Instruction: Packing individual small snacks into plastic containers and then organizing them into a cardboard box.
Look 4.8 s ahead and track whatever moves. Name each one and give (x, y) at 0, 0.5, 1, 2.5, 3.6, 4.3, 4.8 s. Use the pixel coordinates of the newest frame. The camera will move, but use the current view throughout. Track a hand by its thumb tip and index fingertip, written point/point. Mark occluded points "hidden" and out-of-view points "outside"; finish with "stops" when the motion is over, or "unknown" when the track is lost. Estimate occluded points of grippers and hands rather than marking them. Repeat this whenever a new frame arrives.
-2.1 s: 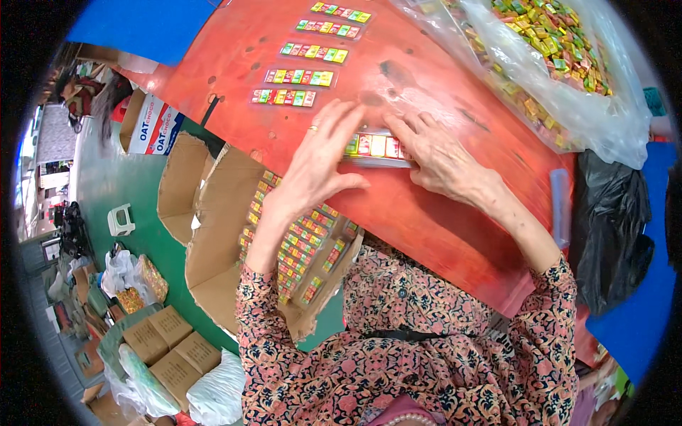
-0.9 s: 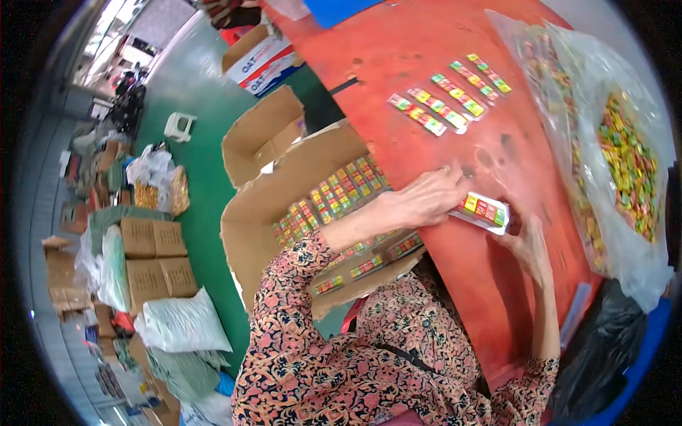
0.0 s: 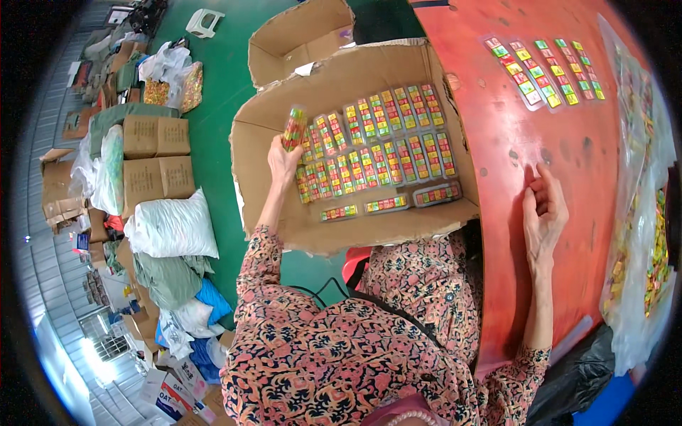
stack of filled clear snack trays: (294, 129) (308, 140) (315, 143) (310, 142) hidden hidden hidden
left hand: (300, 147)/(289, 137) (315, 150)/(306, 153) (327, 153)/(316, 150) (305, 134)/(303, 137) (365, 118)/(377, 114) (496, 57)/(484, 35) (537, 100)/(525, 57)
right hand: (532, 190)/(538, 166) (539, 196)/(540, 174) (544, 198)/(544, 180) (538, 198)/(537, 184) (531, 185)/(531, 176) (529, 186)/(531, 178) (605, 98)/(606, 99)

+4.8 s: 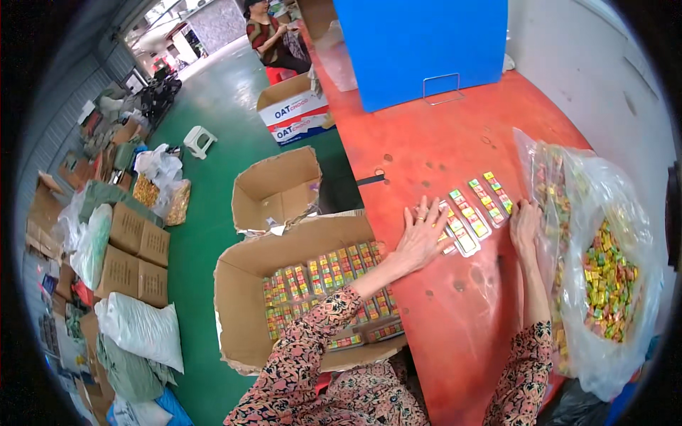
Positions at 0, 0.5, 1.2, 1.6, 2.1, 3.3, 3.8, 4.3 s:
clear tray of colorful snacks: (499, 193) (511, 178) (488, 194) (489, 194) (474, 205) (463, 213) (461, 224) (463, 232)
clear tray of colorful snacks: (439, 234) (439, 234) (439, 234) (439, 234) (439, 234) (439, 234) (455, 229) hidden
right hand: (519, 204)/(521, 204) (519, 192)/(520, 200) (506, 203)/(507, 204) (507, 204)/(507, 203) (495, 216)/(493, 217) (483, 223)/(477, 228) (472, 237)/(486, 226) (459, 253)/(479, 220)

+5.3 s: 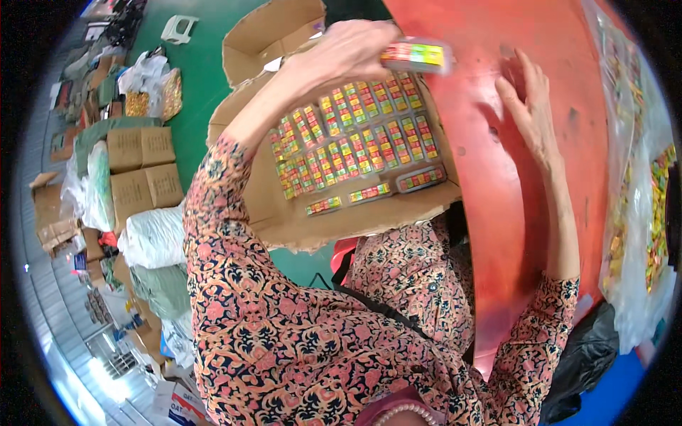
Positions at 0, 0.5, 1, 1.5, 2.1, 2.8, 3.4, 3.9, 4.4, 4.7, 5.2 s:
clear tray of colorful snacks: (408, 53) (261, 127) (277, 140) (276, 142) (280, 140) (295, 136) hidden hidden hidden hidden hidden
stack of empty clear plastic trays: (584, 308) (584, 308) (584, 308) (584, 308) (584, 308) (584, 308) (584, 308) (588, 331) (590, 350) (594, 334) (575, 212)
left hand: (381, 64)/(378, 44) (268, 140)/(256, 140) (288, 146)/(278, 152) (285, 148)/(280, 152) (280, 138)/(280, 144) (290, 129)/(296, 135) (261, 97)/(265, 97) (452, 88)/(458, 84) (559, 268)/(569, 268) (564, 270)/(570, 256) (546, 166)/(568, 172)
right hand: (497, 84)/(514, 50) (487, 90)/(496, 57) (495, 91)/(504, 61) unknown

